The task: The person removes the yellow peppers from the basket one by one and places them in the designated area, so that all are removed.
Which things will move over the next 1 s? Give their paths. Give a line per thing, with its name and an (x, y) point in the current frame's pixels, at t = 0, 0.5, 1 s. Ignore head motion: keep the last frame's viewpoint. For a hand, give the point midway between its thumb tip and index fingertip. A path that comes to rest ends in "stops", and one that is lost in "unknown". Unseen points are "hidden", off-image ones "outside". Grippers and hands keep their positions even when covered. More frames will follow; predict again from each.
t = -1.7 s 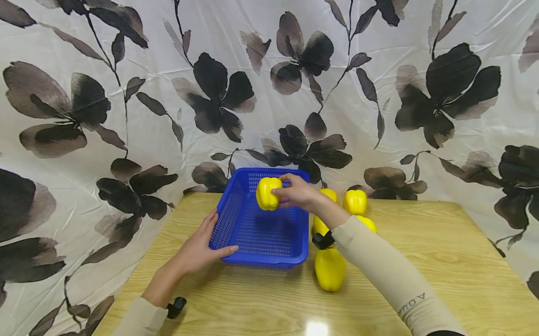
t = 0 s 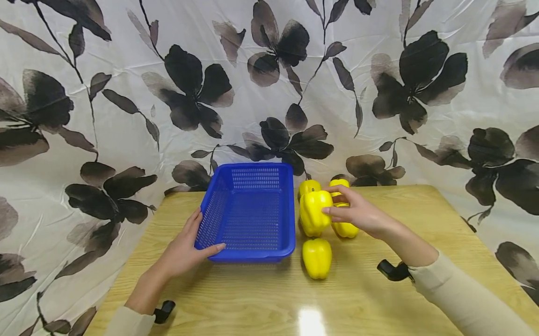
yellow bell pepper: (316, 210) (344, 231) (355, 253)
right hand: (315, 201) (341, 221) (350, 240)

